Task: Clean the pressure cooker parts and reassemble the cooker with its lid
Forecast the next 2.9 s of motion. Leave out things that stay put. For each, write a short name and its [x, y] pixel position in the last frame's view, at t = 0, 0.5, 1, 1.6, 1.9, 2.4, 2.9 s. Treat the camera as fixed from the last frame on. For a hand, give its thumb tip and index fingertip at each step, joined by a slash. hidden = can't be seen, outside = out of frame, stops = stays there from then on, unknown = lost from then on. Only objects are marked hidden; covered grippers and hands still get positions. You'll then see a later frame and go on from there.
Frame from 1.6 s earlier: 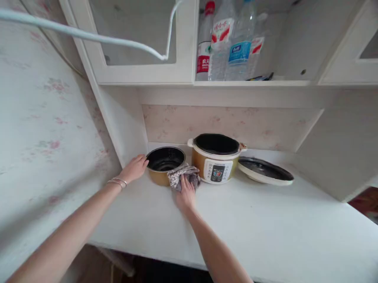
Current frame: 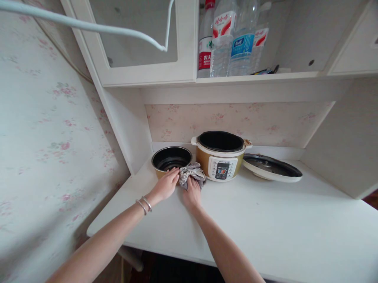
left hand: [178, 175]/[182, 170] [153, 163]/[155, 160] [163, 177]/[166, 172] [181, 185]/[187, 174] [169, 171]/[173, 165] [165, 173]/[167, 174] [187, 175]/[188, 169]

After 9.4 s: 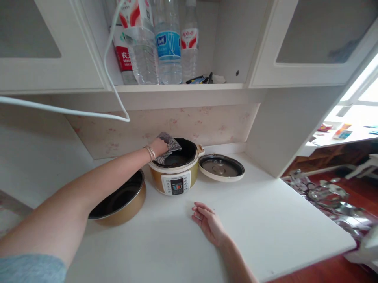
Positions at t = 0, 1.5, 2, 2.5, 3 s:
gold inner pot with black lining: [120, 198] [120, 198] [117, 195] [112, 198] [128, 138]
right hand: [200, 207]/[197, 204] [248, 200]/[259, 191] [134, 196]/[137, 200] [131, 191]/[131, 192] [149, 140]/[148, 142]

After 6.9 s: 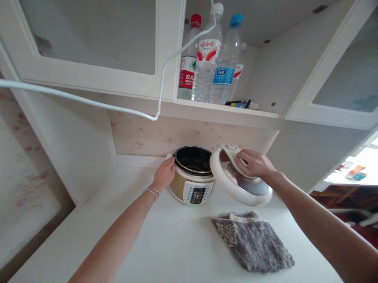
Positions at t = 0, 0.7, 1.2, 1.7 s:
white and brown cooker lid: [240, 175] [197, 157] stops
left hand: [174, 164]/[177, 158] [173, 163]/[172, 153] [172, 163]/[172, 154] [170, 158]/[170, 160]
right hand: [237, 160]/[237, 160] [192, 143]/[195, 144] [188, 145]/[190, 145] [189, 144]/[192, 145]

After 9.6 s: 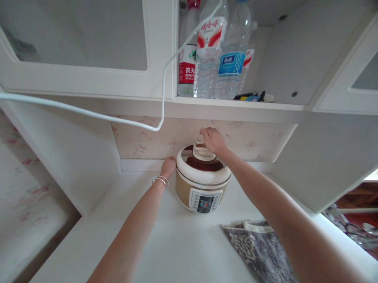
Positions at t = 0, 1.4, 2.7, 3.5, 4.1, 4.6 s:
grey patterned cloth: [259, 249] [251, 254] [199, 152] [220, 168] [187, 165] [198, 150]
left hand: [172, 157]/[175, 161] [242, 260]/[247, 247] [193, 164]/[195, 155] [249, 181]/[244, 176] [187, 165]/[184, 161] [213, 142]/[212, 142]
right hand: [202, 131]/[201, 134] [301, 259]/[292, 257] [252, 247]/[246, 247] [248, 245]/[244, 248] [242, 244]/[239, 250] [243, 243]/[239, 249]

